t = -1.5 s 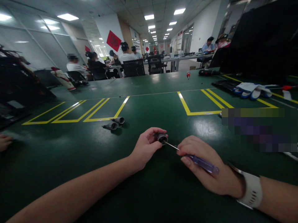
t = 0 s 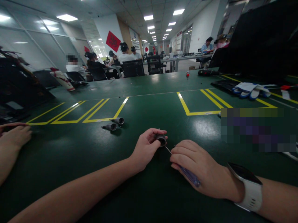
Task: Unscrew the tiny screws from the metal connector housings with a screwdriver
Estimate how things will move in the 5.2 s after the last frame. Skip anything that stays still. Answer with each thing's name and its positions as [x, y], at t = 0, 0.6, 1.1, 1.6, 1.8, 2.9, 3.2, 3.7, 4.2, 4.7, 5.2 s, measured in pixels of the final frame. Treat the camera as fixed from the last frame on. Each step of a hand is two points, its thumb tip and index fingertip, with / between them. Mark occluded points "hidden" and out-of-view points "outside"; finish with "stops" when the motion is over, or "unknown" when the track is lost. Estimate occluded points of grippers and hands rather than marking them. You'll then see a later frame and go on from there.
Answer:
purple-handled screwdriver: [184, 170] [184, 168] [185, 171] [186, 170] [205, 154] [204, 157] [191, 164] [190, 167] [192, 175] [192, 179] [187, 175]
metal connector housing: [162, 141] [162, 141] [161, 141] [161, 142] [161, 142] [163, 138] [164, 140] [163, 143] [162, 143] [149, 140] [146, 134]
left hand: [164, 142]/[164, 134] [163, 143]/[165, 135] [164, 143]/[164, 135] [163, 144]/[165, 136] [163, 143]/[165, 135] [163, 140]/[164, 129] [165, 142]/[167, 132] [164, 141]/[168, 136] [162, 145]/[167, 139] [149, 141]/[150, 140] [145, 134]/[147, 134]
right hand: [176, 168]/[170, 166] [174, 165]/[169, 163] [175, 168]/[170, 166] [177, 168]/[171, 166] [189, 152]/[187, 158] [191, 156]/[188, 159] [180, 163]/[175, 160] [178, 165]/[175, 165] [180, 172]/[175, 172] [180, 174]/[173, 175] [178, 172]/[172, 174]

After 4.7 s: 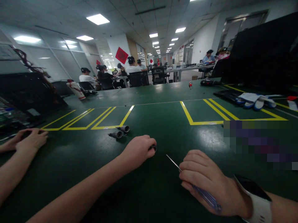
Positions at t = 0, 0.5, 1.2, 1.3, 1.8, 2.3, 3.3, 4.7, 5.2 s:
purple-handled screwdriver: [196, 187] [191, 184] [186, 129] [184, 132] [182, 138] [180, 135] [180, 135] stops
metal connector housing: [155, 148] [152, 142] [158, 126] [159, 127] [159, 129] [159, 130] [159, 131] stops
left hand: [154, 149]/[156, 148] [151, 143]/[153, 142] [164, 130]/[160, 125] [165, 131]/[162, 126] [166, 131]/[161, 131] [166, 132]/[162, 132] [166, 133]/[162, 133] [166, 135]/[163, 135] [167, 135]/[163, 135]
right hand: [184, 182]/[178, 182] [182, 180]/[177, 182] [179, 125]/[176, 131] [177, 129]/[174, 132] [174, 137]/[171, 137] [174, 133]/[172, 135] [174, 134]/[172, 135] [174, 133]/[174, 135] [177, 132]/[176, 135]

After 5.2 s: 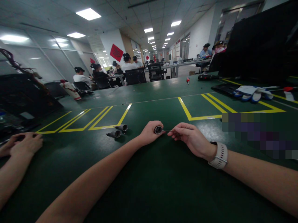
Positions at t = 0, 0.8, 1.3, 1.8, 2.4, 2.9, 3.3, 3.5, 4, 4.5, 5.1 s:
purple-handled screwdriver: [176, 131] [182, 131] [177, 138] [177, 131] [177, 131] [176, 132] [176, 132] [177, 132] [180, 132] stops
right hand: [175, 129]/[174, 131] [178, 126]/[178, 131] [171, 137]/[169, 141] [175, 128]/[173, 132] [175, 128]/[174, 132] [174, 130]/[173, 135] [176, 128]/[176, 132] [176, 128]/[176, 132] [177, 129]/[178, 134] [176, 128]/[176, 133] [176, 131]/[175, 136]

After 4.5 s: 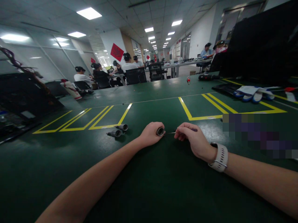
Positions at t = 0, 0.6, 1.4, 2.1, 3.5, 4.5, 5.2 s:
purple-handled screwdriver: [182, 132] [182, 134] [177, 131] stops
right hand: [177, 128]/[177, 133] [177, 131]/[175, 136] [175, 128]/[174, 133] [176, 128]/[175, 133] [173, 132]/[171, 136] [175, 128]/[174, 131] [176, 127]/[175, 131]

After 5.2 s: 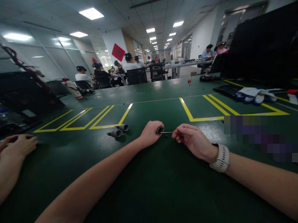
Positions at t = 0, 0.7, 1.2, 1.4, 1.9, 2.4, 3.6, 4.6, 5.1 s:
purple-handled screwdriver: [178, 133] [182, 132] [183, 132] [185, 130] [187, 125] [184, 126] [158, 131] [192, 110] [191, 110]
metal connector housing: [160, 131] [159, 128] [160, 132] [160, 132] [163, 135] [163, 136] [154, 133] [188, 112] [188, 111]
metal connector housing: [116, 133] [116, 133] [116, 133] [116, 133] [116, 133] [116, 133] [116, 133] [112, 134] [133, 146]
left hand: [162, 131]/[162, 132] [164, 130]/[161, 130] [166, 135]/[166, 134] [166, 136]/[167, 135] [172, 146]/[166, 136] [173, 148]/[169, 133] [135, 106]/[136, 108] [120, 132]/[119, 134] [141, 152]/[137, 144]
right hand: [177, 128]/[177, 132] [178, 128]/[179, 134] [179, 129]/[180, 134] [183, 125]/[184, 130] [178, 124]/[177, 123] [175, 127]/[174, 125] [156, 137]/[155, 131] [187, 114]/[189, 111] [186, 114]/[189, 112]

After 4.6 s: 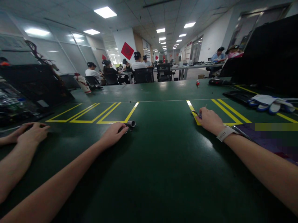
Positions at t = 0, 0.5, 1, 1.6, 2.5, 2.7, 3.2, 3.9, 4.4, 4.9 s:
purple-handled screwdriver: [202, 113] [201, 113] [195, 126] [191, 132] [189, 131] [189, 131] [189, 131] [190, 131] [192, 133] [196, 132]
metal connector housing: [197, 115] [197, 114] [206, 115] stops
metal connector housing: [121, 129] [141, 143] [168, 122] [170, 127] [170, 128] [170, 127] [168, 126] [168, 127] [167, 125] [167, 128]
left hand: [128, 128]/[127, 130] [149, 150]/[145, 141] [178, 128]/[171, 126] [176, 131]/[172, 130] [175, 131]/[171, 130] [175, 131]/[171, 130] [174, 131]/[169, 129] [173, 130]/[170, 129] [174, 130]/[170, 129] [174, 135]/[172, 131]
right hand: [196, 116]/[199, 114] [196, 117]/[198, 114] [196, 119]/[191, 126] [188, 129]/[184, 134] [188, 128]/[185, 131] [188, 127]/[186, 130] [189, 127]/[186, 131] [188, 128]/[187, 133] [187, 130]/[186, 135] [194, 127]/[194, 132]

